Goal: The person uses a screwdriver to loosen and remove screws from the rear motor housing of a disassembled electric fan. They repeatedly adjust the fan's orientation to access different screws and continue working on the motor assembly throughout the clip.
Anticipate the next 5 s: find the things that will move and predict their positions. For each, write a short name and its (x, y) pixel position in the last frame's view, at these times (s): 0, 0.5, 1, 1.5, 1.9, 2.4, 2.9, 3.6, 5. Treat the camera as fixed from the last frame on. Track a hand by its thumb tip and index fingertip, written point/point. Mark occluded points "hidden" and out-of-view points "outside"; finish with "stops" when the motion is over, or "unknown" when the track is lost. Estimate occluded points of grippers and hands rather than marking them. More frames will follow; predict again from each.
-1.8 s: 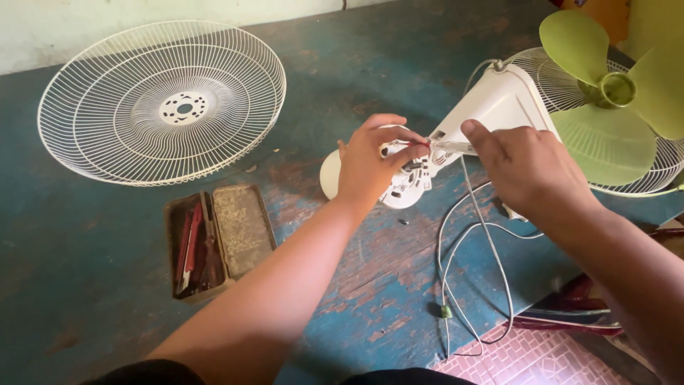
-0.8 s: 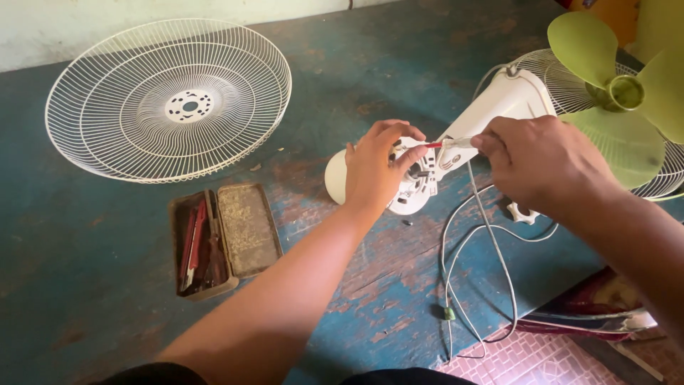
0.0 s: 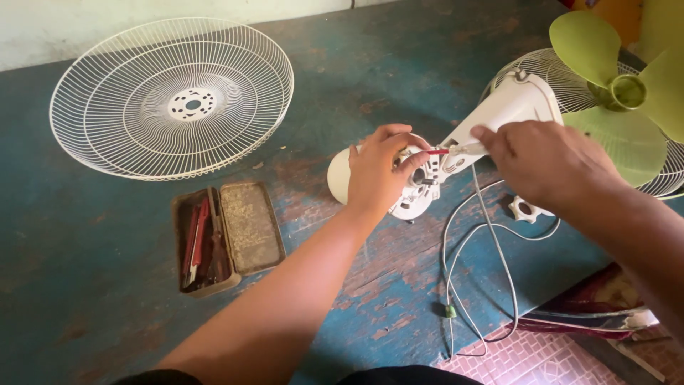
white fan body with motor housing: (425, 180) (426, 175) (424, 173) (424, 171) (421, 167) (425, 167) (411, 149) (396, 142) (396, 149)
red screwdriver with clear handle: (452, 151) (451, 153) (448, 156) (446, 156) (478, 158) (473, 201) (431, 221) (412, 209) (475, 144)
small metal screw: (409, 221) (409, 221) (409, 221) (409, 221) (409, 221) (409, 221) (409, 221) (410, 195) hidden
left hand: (429, 157)/(424, 153) (411, 162)/(410, 130) (400, 155)/(405, 130) (400, 154)/(403, 129) (396, 151)/(409, 143) (400, 151)/(409, 144) (388, 127)/(387, 107) (373, 121)/(370, 104) (374, 129)/(371, 111)
right hand: (482, 131)/(513, 165) (488, 140)/(511, 176) (479, 149)/(497, 181) (470, 144)/(491, 182) (509, 167)/(494, 182) (489, 213)/(475, 219) (425, 227)/(433, 218) (418, 215)/(415, 190) (462, 156)/(456, 162)

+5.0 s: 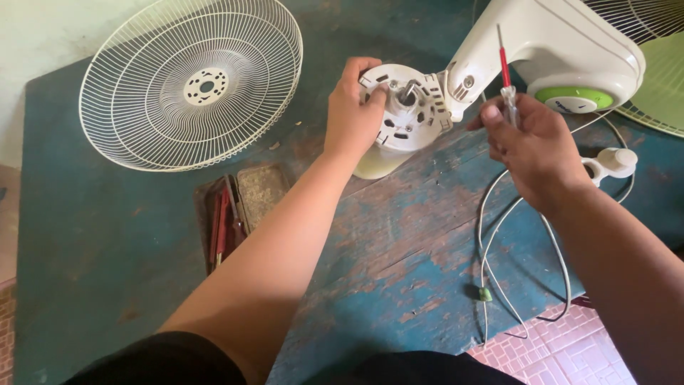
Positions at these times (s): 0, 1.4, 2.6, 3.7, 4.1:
white fan body with motor housing: (410, 109) (405, 115) (408, 114) (386, 113) (376, 108)
red screwdriver with clear handle: (508, 91) (413, 75) (415, 90) (522, 88) (465, 166)
left hand: (381, 88)/(376, 66) (360, 74)/(372, 68) (364, 76)/(376, 67) (332, 82)/(351, 76) (325, 85)/(345, 78)
right hand: (488, 110)/(483, 118) (424, 98)/(433, 88) (426, 118)/(426, 94) (496, 101)/(484, 116) (458, 176)/(469, 175)

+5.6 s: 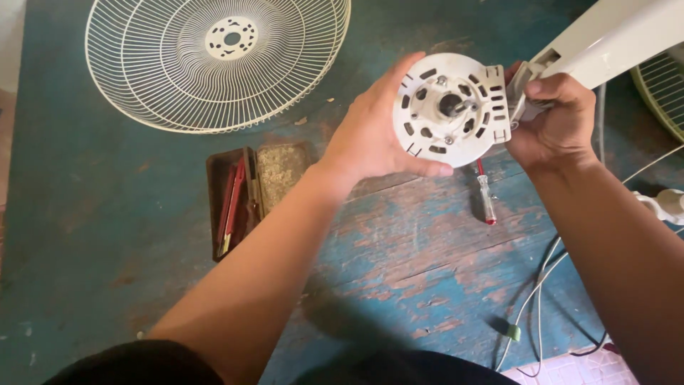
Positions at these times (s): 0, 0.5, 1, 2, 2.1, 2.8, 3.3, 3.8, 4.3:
white fan body with motor housing: (456, 110) (462, 108) (466, 101) (473, 90) (473, 90) (468, 106) (468, 105) (473, 98) (479, 94)
left hand: (446, 173)/(420, 53) (454, 171)/(423, 56) (465, 172)/(439, 55) (462, 159)/(438, 60) (455, 112)/(443, 51) (453, 79)/(451, 67) (388, 11)/(393, 15) (443, 185)/(440, 39) (450, 171)/(450, 26)
right hand: (531, 91)/(520, 74) (533, 98)/(520, 78) (559, 62)/(534, 62) (587, 52)/(565, 56) (589, 51)/(567, 55) (570, 63)/(550, 72) (574, 66)/(555, 75) (577, 67)/(558, 71) (588, 72)/(562, 73)

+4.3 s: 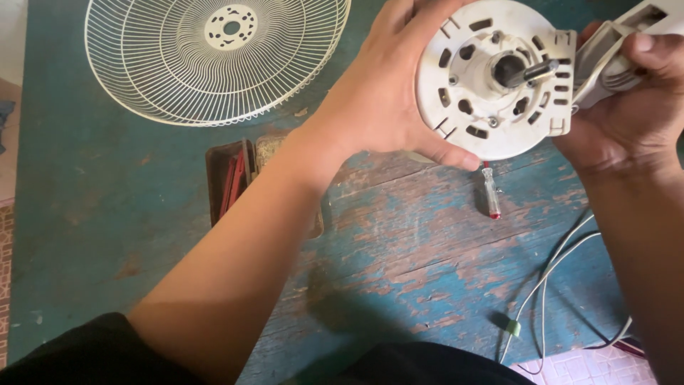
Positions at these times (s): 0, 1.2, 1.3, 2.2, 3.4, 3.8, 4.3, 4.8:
white fan body with motor housing: (502, 79) (508, 68) (508, 68) (503, 71) (497, 74) (494, 74) (480, 114) (487, 118)
left hand: (464, 167)/outside (476, 164)/outside (476, 164)/outside (473, 165)/outside (457, 167)/outside (455, 168)/outside (450, 196)/(446, 51) (384, 50)/(406, 17)
right hand: (633, 53)/(601, 55) (658, 22)/(634, 43) (660, 21)/(636, 44) (662, 17)/(634, 45) (662, 22)/(622, 42) (663, 22)/(629, 41) (620, 53)/(591, 75) (620, 54)/(597, 70)

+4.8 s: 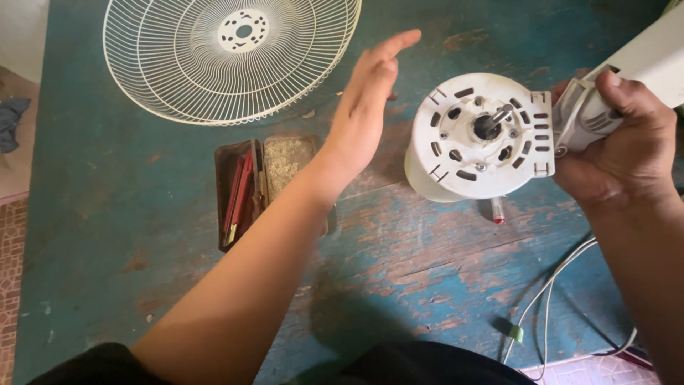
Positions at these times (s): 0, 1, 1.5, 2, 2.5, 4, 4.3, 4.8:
white fan body with motor housing: (486, 134) (492, 127) (493, 126) (490, 126) (489, 126) (489, 157) (471, 173) (475, 176)
left hand: (389, 70)/(409, 40) (451, 102)/(469, 73) (462, 116)/(466, 107) (453, 125)/(448, 119) (449, 125)/(435, 82) (634, 41)/(608, 104) (642, 66)/(586, 108) (578, 38)/(537, 70)
right hand: (610, 76)/(590, 91) (619, 73)/(604, 87) (618, 71)/(607, 88) (613, 74)/(599, 87) (615, 76)/(598, 90) (585, 62)/(541, 65) (558, 93)/(525, 79) (552, 69)/(497, 78)

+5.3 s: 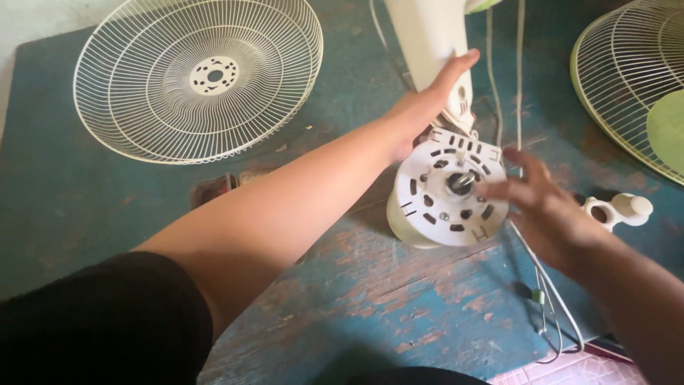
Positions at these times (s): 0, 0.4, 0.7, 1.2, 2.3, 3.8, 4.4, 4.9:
white fan body with motor housing: (454, 187) (461, 174) (458, 174) (457, 174) (485, 153) (480, 163) (477, 154) (480, 147)
left hand: (473, 57)/(475, 107) (455, 51)/(454, 88) (456, 54)/(456, 89) (443, 54)/(453, 91) (411, 36)/(443, 62) (412, 47)/(439, 75) (403, 39)/(431, 64) (403, 41)/(430, 65)
right hand: (476, 188)/(498, 156) (463, 204)/(475, 176) (462, 200)/(470, 165) (472, 202)/(469, 164) (508, 186)/(475, 168) (495, 197)/(509, 150) (500, 189)/(499, 153) (501, 184)/(513, 156)

